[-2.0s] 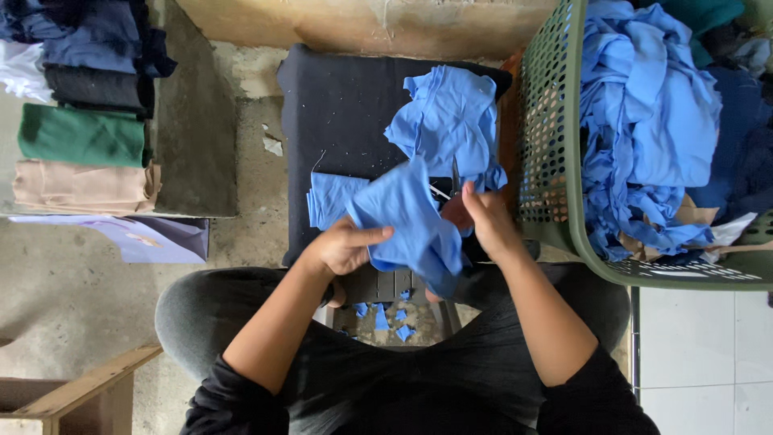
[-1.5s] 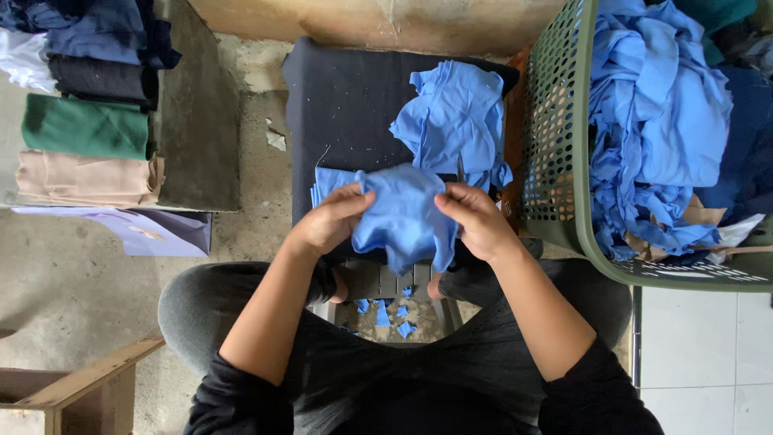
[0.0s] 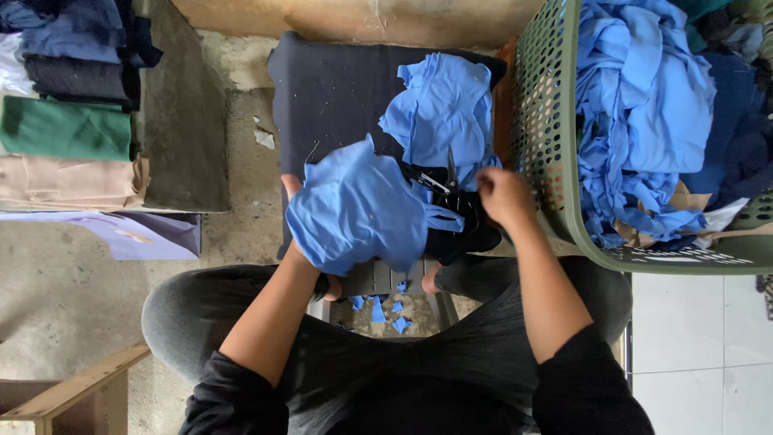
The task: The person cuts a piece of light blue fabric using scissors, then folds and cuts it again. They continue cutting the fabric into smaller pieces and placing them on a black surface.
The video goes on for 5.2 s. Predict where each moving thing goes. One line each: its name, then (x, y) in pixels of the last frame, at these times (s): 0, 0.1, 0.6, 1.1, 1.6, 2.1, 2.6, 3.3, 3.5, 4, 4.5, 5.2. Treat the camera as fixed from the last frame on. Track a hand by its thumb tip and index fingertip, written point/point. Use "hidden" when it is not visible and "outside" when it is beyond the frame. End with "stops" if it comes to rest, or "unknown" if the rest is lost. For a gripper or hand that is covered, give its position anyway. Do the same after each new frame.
light blue fabric piece: (356, 215) (343, 213) (370, 235) (361, 228) (376, 264) (365, 256) (378, 258) stops
large black-handled scissors: (452, 184) (452, 184) (447, 189) (456, 184) (471, 184) (488, 261) (480, 257) (471, 252) stops
left hand: (318, 225)/(345, 213) (342, 207)/(373, 197) (330, 188)/(389, 198) (343, 224)/(354, 221) (298, 218)/(377, 242) (278, 208)/(365, 237) (294, 203)/(387, 242) (305, 187)/(399, 233) (307, 198)/(398, 235) (308, 194)/(401, 235) stops
right hand: (480, 186)/(475, 182) (461, 195)/(460, 195) (444, 212)/(462, 192) (447, 203)/(458, 180) (470, 193)/(468, 157) (507, 281)/(464, 232) (492, 279)/(452, 242) (486, 274)/(449, 241) (486, 274)/(450, 245) (471, 262)/(446, 241) (467, 258)/(447, 242) (468, 266)/(447, 246)

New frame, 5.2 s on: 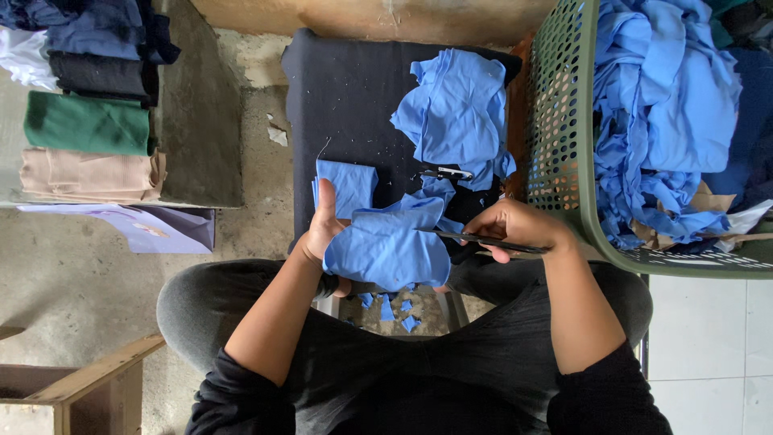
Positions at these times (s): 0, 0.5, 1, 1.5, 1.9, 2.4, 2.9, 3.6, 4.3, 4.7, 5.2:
light blue fabric piece: (389, 250) (388, 252) (390, 254) (392, 257) (393, 258) (394, 258) (392, 259) (393, 260) (396, 264) stops
large black-handled scissors: (479, 240) (478, 242) (476, 241) (474, 243) (471, 243) (470, 243) (469, 243) (469, 242) (463, 244) stops
left hand: (318, 178)/(412, 228) (321, 182)/(410, 229) (324, 179)/(411, 232) (324, 185)/(414, 225) (339, 179)/(419, 226) (336, 178)/(418, 227) (337, 176)/(420, 227) (334, 177)/(417, 230) (342, 176)/(421, 230) stops
right hand: (477, 260)/(457, 240) (495, 274)/(458, 243) (496, 275)/(459, 248) (491, 272)/(451, 246) (485, 268)/(447, 246) (477, 270)/(448, 248) (467, 264)/(447, 245) (477, 267)/(449, 245) (491, 267)/(446, 249) (492, 265)/(444, 248) (475, 267)/(446, 252)

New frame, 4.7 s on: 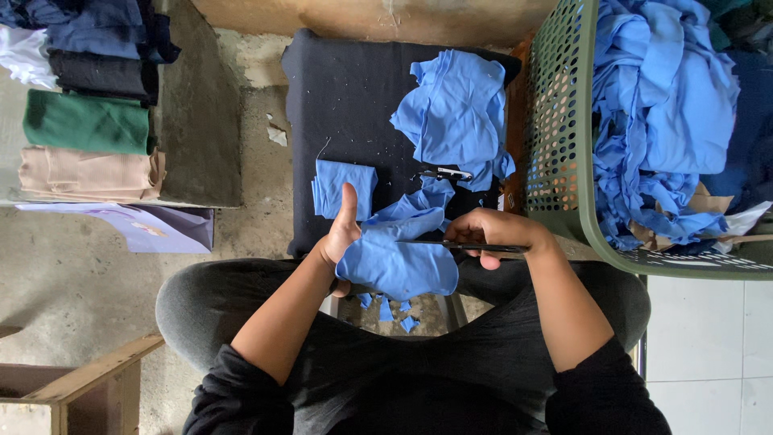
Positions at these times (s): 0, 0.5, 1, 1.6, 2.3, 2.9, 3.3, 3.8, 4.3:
left hand: (347, 179)/(424, 230) (347, 179)/(422, 233) (341, 180)/(423, 234) (349, 188)/(418, 242) (353, 179)/(427, 230) (351, 192)/(429, 232) (350, 190)/(427, 228) (356, 185)/(429, 223) (356, 192)/(431, 216)
right hand: (492, 266)/(444, 248) (475, 268)/(446, 252) (471, 267)/(449, 253) (489, 265)/(450, 253) (466, 270)/(437, 260) (456, 265)/(443, 260) (457, 262)/(446, 257) (473, 265)/(438, 256) (457, 270)/(442, 255)

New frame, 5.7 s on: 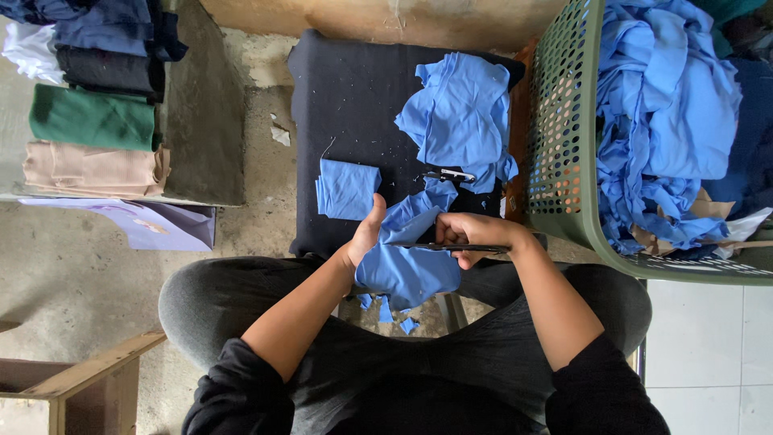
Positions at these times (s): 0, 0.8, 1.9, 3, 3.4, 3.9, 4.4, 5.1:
light blue fabric piece: (407, 269) hidden (406, 268) (411, 268) (415, 250) (393, 249) (352, 222) (357, 216)
large black-handled scissors: (447, 248) (444, 246) (444, 247) (443, 245) (455, 220) (458, 207) (446, 142) (405, 116)
light blue fabric strip: hidden hidden hidden hidden (438, 192) (429, 200) (401, 152) (372, 92)
right hand: (459, 266)/(437, 240) (446, 264)/(441, 243) (455, 264)/(436, 240) (443, 262)/(440, 244) (455, 226)/(446, 217) (469, 208)/(457, 212) (453, 141)/(452, 150) (390, 111)/(412, 117)

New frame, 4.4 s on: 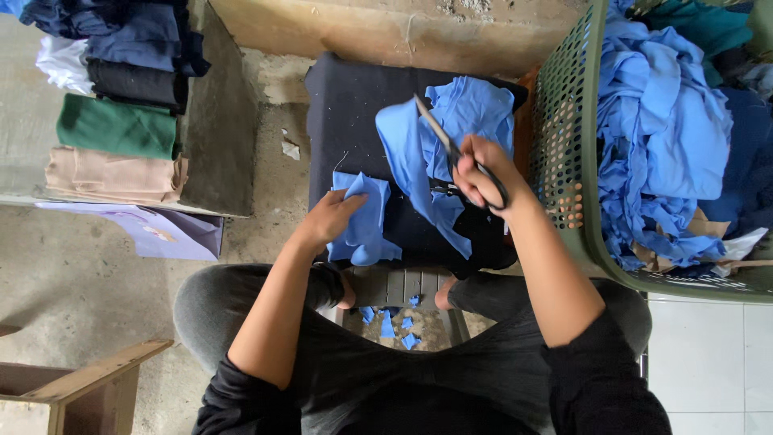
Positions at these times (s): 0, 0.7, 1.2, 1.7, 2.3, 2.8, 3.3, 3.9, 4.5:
light blue fabric piece: (362, 230) (368, 224) (378, 220) (392, 247) (392, 228) (392, 228) (399, 230) (408, 230) (412, 232)
large black-handled scissors: (457, 155) (415, 130) (397, 163) (407, 175) stops
small thread snips: (460, 187) (460, 187) (460, 187) (460, 187) (460, 187) (453, 196) (463, 199) (437, 220) (432, 230)
light blue fabric strip: (413, 163) (386, 108) stops
left hand: (366, 199)/(372, 205) (367, 190)/(356, 195) (378, 212)/(384, 209) (382, 239)/(396, 229) (383, 206)/(390, 208) (404, 205)/(402, 213) (408, 218)/(405, 220) (421, 224)/(418, 220) (425, 227)/(422, 223)
right hand: (463, 153)/(461, 163) (402, 126)/(422, 132) (392, 187)/(404, 182) (442, 250)/(422, 213) (432, 252)/(433, 251) (455, 205)/(456, 197) (470, 200)/(472, 183) (451, 220)/(436, 243) (440, 228)/(441, 255)

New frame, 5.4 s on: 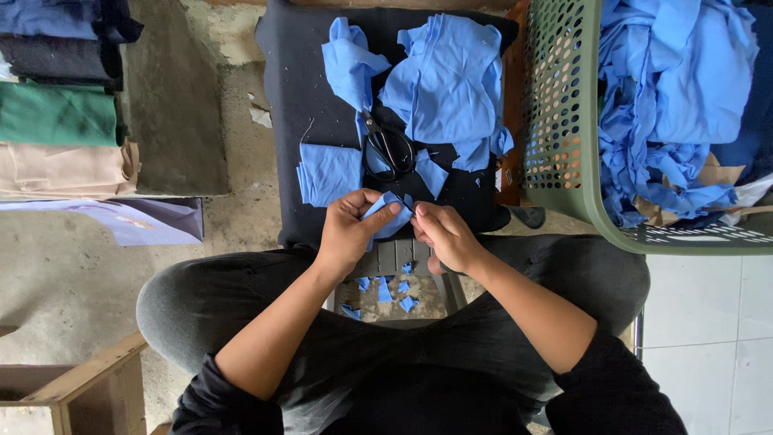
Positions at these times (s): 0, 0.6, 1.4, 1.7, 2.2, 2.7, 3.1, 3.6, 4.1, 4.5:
light blue fabric piece: (388, 215) (387, 216) (388, 216) (388, 216) (388, 216) (392, 221) (398, 228) stops
left hand: (398, 205)/(393, 207) (398, 205)/(393, 207) (400, 205)/(396, 207) (399, 205)/(394, 204) (399, 204)/(394, 205) (396, 205)/(398, 212) (407, 214)/(413, 212) (401, 215)/(403, 222) stops

